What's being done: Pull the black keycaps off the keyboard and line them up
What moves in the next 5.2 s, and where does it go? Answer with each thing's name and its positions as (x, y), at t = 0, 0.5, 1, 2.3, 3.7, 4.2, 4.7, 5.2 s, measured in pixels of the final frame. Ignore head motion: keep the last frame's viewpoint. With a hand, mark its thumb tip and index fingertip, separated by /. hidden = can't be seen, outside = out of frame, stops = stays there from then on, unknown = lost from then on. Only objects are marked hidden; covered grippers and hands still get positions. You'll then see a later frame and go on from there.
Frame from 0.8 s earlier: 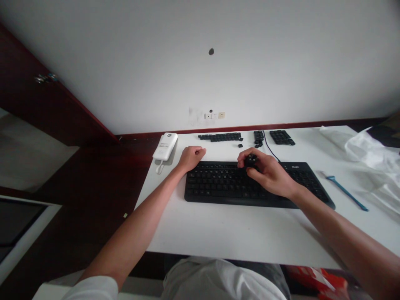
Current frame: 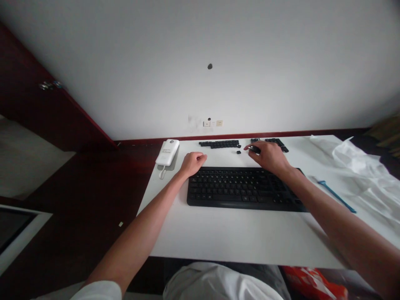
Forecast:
black keycap puller with metal tip: (255, 149) (245, 149) (265, 174) (259, 181) (285, 162) (286, 170) (272, 173) (270, 173)
black keycap: (239, 152) (238, 151) (258, 180) (256, 189) hidden hidden hidden hidden
right hand: (250, 150)/(246, 149) (241, 153)/(240, 151) (260, 180)/(255, 178) (259, 186)/(257, 184) (271, 154)/(278, 169) (265, 163)/(278, 180) (253, 167)/(267, 183) (252, 167)/(265, 183)

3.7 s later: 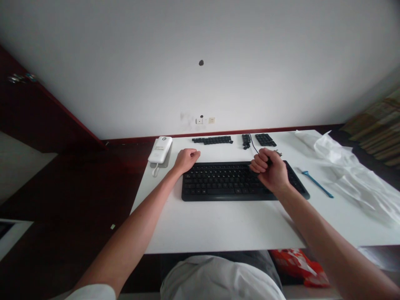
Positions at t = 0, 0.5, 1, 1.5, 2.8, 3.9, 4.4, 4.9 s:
black keycap puller with metal tip: (274, 155) (275, 162) (262, 166) (261, 166) hidden (262, 164) (263, 163) (264, 160)
right hand: (261, 147)/(268, 161) (256, 156)/(268, 171) (245, 161)/(258, 175) (244, 160)/(256, 176) (258, 156)/(270, 169) (246, 162)/(260, 175) stops

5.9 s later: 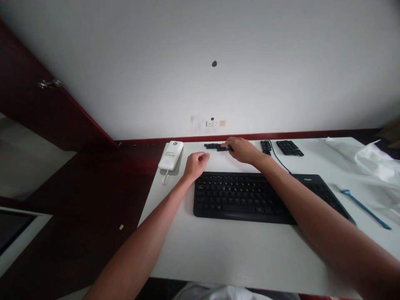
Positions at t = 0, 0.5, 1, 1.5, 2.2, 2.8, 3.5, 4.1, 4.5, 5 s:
black keycap puller with metal tip: (230, 148) (227, 152) (228, 152) (227, 154) (221, 172) (223, 174) (224, 178) (219, 183) (220, 182) (236, 150)
black keycap: hidden (221, 151) (223, 160) (223, 158) (221, 182) (223, 182) (224, 185) hidden hidden hidden
right hand: (233, 149)/(222, 147) (228, 153)/(218, 151) (229, 155)/(219, 153) (226, 158)/(219, 158) (225, 180)/(224, 182) (227, 177)/(227, 179) (226, 183)/(229, 186) (229, 181)/(227, 186) (228, 183)/(225, 184) (214, 154)/(232, 164)

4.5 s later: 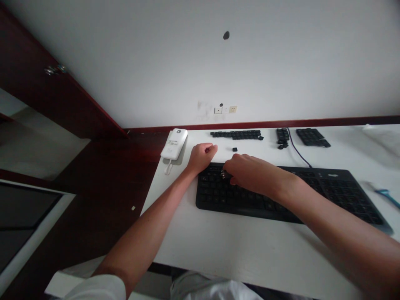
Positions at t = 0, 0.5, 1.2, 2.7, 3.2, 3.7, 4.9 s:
black keycap puller with metal tip: (226, 174) (246, 139) (240, 163) (239, 167) (235, 165) (250, 154) (244, 149)
right hand: (235, 176)/(231, 177) (219, 144)/(240, 155) (219, 162)/(237, 179) (219, 165)/(236, 179) (217, 167)/(233, 180) (229, 151)/(246, 166) (236, 151)/(232, 149)

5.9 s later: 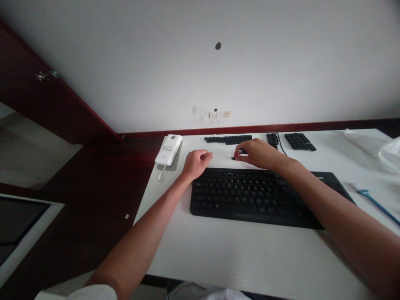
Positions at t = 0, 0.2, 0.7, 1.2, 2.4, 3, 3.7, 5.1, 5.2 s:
black keycap puller with metal tip: (242, 152) (242, 152) (240, 154) (241, 157) (229, 180) (230, 180) (243, 150) (233, 172) (233, 173)
black keycap: (233, 158) (233, 158) (234, 158) (231, 167) hidden hidden hidden hidden hidden
right hand: (237, 156)/(235, 157) (238, 158)/(235, 159) (236, 159)/(231, 156) (234, 166)/(229, 166) (234, 183)/(234, 184) (234, 183)/(233, 184) (223, 148)/(244, 162) (216, 171)/(233, 184) (216, 172)/(233, 183)

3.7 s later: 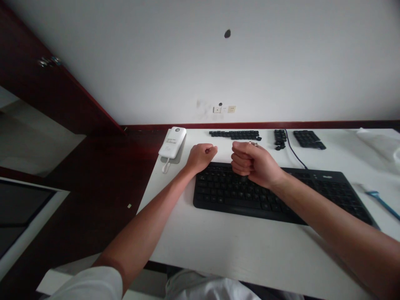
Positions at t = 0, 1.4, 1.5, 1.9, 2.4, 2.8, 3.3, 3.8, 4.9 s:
black keycap puller with metal tip: (252, 144) (239, 167) (239, 168) (237, 172) (241, 170) (245, 170) (244, 169) (247, 161) (247, 163)
right hand: (231, 142)/(252, 157) (222, 165)/(238, 179) (222, 166)/(238, 178) (220, 171)/(238, 180) (222, 167)/(239, 180) (226, 164)/(239, 181) (226, 161)/(237, 181) (229, 155)/(238, 172) (231, 154)/(240, 171)

